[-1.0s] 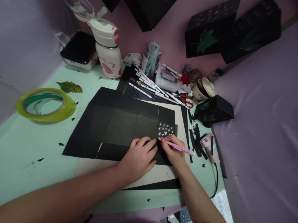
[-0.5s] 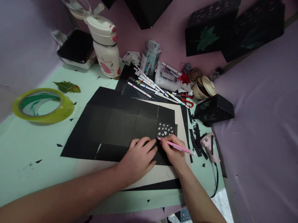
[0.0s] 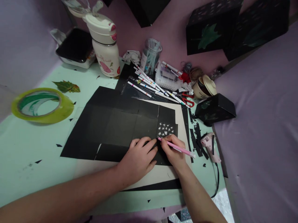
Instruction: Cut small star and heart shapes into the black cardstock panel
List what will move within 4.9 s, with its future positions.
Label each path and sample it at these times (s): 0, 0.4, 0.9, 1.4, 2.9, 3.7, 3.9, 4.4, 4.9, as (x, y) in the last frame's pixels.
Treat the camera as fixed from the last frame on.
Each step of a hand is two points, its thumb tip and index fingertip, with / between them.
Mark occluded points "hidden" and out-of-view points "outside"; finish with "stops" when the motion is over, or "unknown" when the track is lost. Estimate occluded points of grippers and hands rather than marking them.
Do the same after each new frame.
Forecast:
pink pen-shaped craft knife: (177, 147) (177, 148) (177, 148) (182, 142) (178, 143) (175, 154) stops
right hand: (162, 140)/(164, 146) (162, 140)/(164, 146) (162, 139)/(163, 144) (167, 136)/(166, 138) (166, 140)/(162, 140) (163, 146)/(159, 144) (163, 145)/(159, 144) (162, 145)/(160, 145) (162, 146)/(160, 147)

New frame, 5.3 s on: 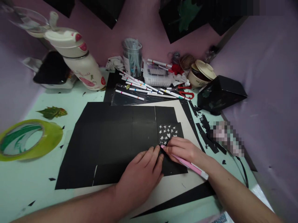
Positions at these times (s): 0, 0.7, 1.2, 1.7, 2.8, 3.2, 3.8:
pink pen-shaped craft knife: (184, 162) (185, 158) (185, 157) (184, 158) (183, 155) (180, 162) (178, 167)

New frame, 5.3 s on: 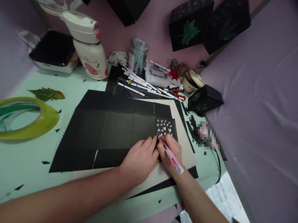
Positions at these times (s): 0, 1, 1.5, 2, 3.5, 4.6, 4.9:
pink pen-shaped craft knife: (171, 155) (175, 152) (177, 147) (178, 146) (178, 144) (168, 145) (168, 142)
right hand: (161, 141)/(162, 148) (164, 141)/(164, 145) (166, 138)/(165, 143) (165, 138)/(165, 143) (165, 137)/(165, 142) (162, 136)/(160, 128) (162, 134)/(159, 126)

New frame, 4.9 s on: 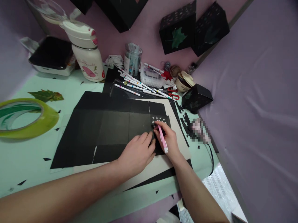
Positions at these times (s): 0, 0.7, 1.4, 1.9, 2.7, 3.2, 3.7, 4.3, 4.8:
pink pen-shaped craft knife: (162, 138) (161, 135) (159, 139) (157, 136) (174, 121) (171, 123) stops
right hand: (157, 130)/(154, 123) (157, 128)/(153, 121) (156, 131)/(150, 128) (156, 129)/(151, 124) (163, 124)/(161, 121) (160, 126)/(159, 128) (158, 128)/(157, 128) (159, 128)/(158, 130) (159, 128)/(159, 130)

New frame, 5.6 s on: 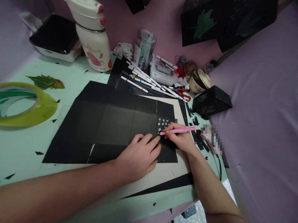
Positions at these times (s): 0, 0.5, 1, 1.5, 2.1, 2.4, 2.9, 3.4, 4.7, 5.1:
pink pen-shaped craft knife: (180, 130) (179, 131) (183, 129) (182, 136) (181, 137) (180, 136) (180, 135) (172, 141) (187, 129) (186, 128)
right hand: (165, 132)/(164, 134) (165, 133)/(163, 134) (169, 129)/(168, 126) (167, 133)/(170, 136) (166, 135)/(169, 137) (166, 133)/(170, 137) (167, 131)/(164, 124) (163, 136)/(160, 133) (178, 122)/(177, 118) (176, 122)/(171, 118)

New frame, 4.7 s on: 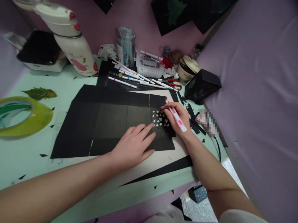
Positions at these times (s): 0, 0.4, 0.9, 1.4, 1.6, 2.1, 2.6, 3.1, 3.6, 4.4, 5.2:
pink pen-shaped craft knife: (176, 115) (175, 114) (177, 134) (172, 135) (172, 134) (172, 134) (172, 134) (174, 134) (176, 132) (162, 125) (163, 130)
left hand: (154, 148)/(155, 136) (153, 146)/(156, 140) (151, 143)/(154, 138) stops
right hand: (166, 110)/(165, 107) (163, 110)/(160, 107) (164, 131)/(165, 131) (159, 133)/(160, 132) (159, 132)/(161, 132) (160, 131)/(161, 131) (160, 132)/(161, 132) (161, 131)/(162, 132) (163, 127)/(160, 123) (160, 123)/(155, 120) (155, 126)/(154, 126)

